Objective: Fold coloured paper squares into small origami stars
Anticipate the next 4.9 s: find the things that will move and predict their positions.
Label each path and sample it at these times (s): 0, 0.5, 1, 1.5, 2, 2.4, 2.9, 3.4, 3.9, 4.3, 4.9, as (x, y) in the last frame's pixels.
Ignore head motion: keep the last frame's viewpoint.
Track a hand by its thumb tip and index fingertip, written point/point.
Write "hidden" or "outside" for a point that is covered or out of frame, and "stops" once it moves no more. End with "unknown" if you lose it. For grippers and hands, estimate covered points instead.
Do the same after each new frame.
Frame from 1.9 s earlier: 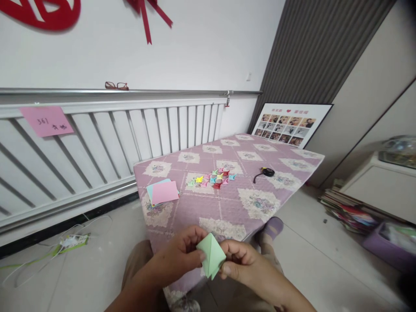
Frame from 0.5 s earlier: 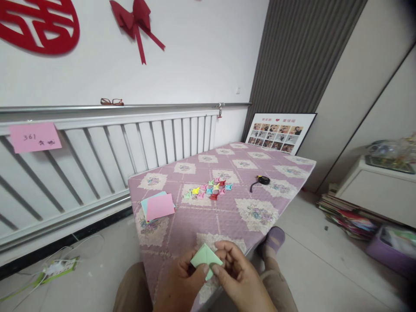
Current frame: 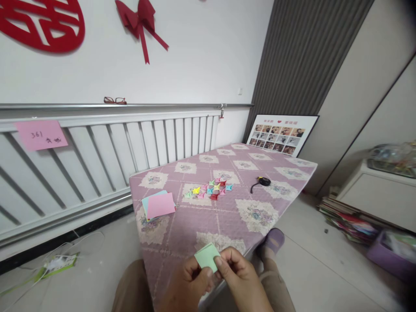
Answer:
light green folded origami paper: (208, 257) (209, 269) (198, 261) (196, 267) stops
left hand: (214, 269)/(213, 276) (207, 284)/(209, 290) (191, 256)/(188, 267) (195, 256)/(194, 261) (195, 254)/(190, 252) (194, 265)/(193, 268) (192, 271)/(194, 273) (190, 269)/(192, 272) (189, 268)/(188, 270) (188, 267)/(187, 270) (188, 264)/(186, 269)
right hand: (217, 256)/(219, 268) (212, 251)/(218, 267) (203, 255)/(212, 269) (208, 266)/(209, 272) (203, 272)/(195, 268) (202, 273)/(197, 269) (200, 269)/(198, 269) (200, 267)/(199, 269) (199, 265)/(200, 266) (200, 262)/(200, 265) (201, 260)/(203, 263)

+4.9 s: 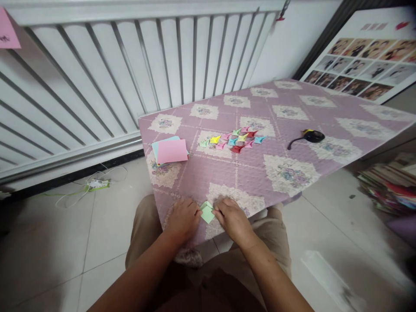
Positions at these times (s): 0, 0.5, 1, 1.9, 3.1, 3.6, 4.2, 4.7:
right hand: (214, 210)/(216, 213) (213, 208)/(216, 212) (214, 207)/(216, 211) (217, 206)/(216, 210) (212, 225)/(205, 209) (210, 219)/(205, 212) (214, 210)/(212, 216) (216, 213)/(213, 215)

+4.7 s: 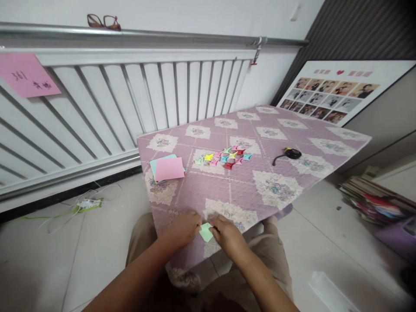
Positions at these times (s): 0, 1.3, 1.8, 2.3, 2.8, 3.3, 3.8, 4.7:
left hand: (199, 227)/(199, 230) (199, 236)/(200, 235) (199, 245)/(205, 233) (198, 246)/(205, 234) (199, 247)/(205, 234) (198, 228)/(199, 229) (197, 229)/(199, 229) (201, 225)/(204, 227)
right hand: (213, 229)/(210, 231) (213, 235)/(210, 234) (218, 241)/(210, 234) (220, 244)/(211, 234) (211, 229)/(213, 233) (211, 228)/(212, 229) (211, 230)/(212, 231) (210, 225)/(208, 228)

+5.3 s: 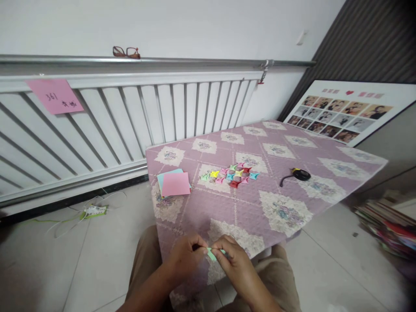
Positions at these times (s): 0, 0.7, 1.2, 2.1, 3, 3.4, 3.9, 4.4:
light green folded origami paper: (212, 254) (211, 254) (210, 248) (209, 241) (209, 248) (207, 242) (206, 244) (210, 267)
left hand: (204, 250)/(206, 252) (207, 248)/(204, 245) (208, 240)/(202, 245) (207, 245)/(207, 251) (206, 252)/(201, 257) (202, 245)/(198, 249) (203, 247)/(196, 251) (208, 263)/(200, 267)
right hand: (214, 247)/(214, 257) (211, 244)/(212, 255) (217, 244)/(218, 254) (220, 243)/(220, 255) (211, 240)/(214, 253) (210, 239)/(210, 246) (210, 247)/(214, 258) (212, 254)/(211, 260)

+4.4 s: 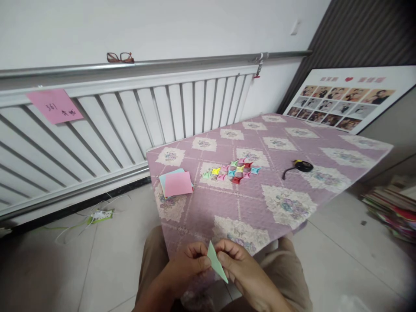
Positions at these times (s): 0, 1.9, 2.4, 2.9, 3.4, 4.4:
light green folded origami paper: (216, 263) (226, 253) (252, 259) (265, 256) (257, 243) (250, 237)
left hand: (213, 259)/(207, 263) (218, 250)/(218, 254) unknown
right hand: (216, 250)/(216, 256) (235, 254)/(223, 255) (256, 263)/(255, 271) (270, 262)/(272, 266) (265, 242)/(269, 253) (254, 235)/(255, 235)

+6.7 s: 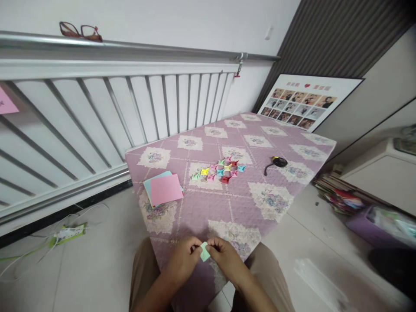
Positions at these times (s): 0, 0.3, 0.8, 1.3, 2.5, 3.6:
left hand: (199, 248)/(203, 250) (197, 246)/(198, 247) (196, 245)/(198, 245) (199, 245)/(198, 246) (197, 252)/(195, 254) (197, 258)/(203, 250)
right hand: (206, 245)/(206, 252) (206, 245)/(204, 248) (208, 247)/(203, 246) (209, 247)/(205, 247) (207, 253)/(205, 257) (209, 259)/(200, 252)

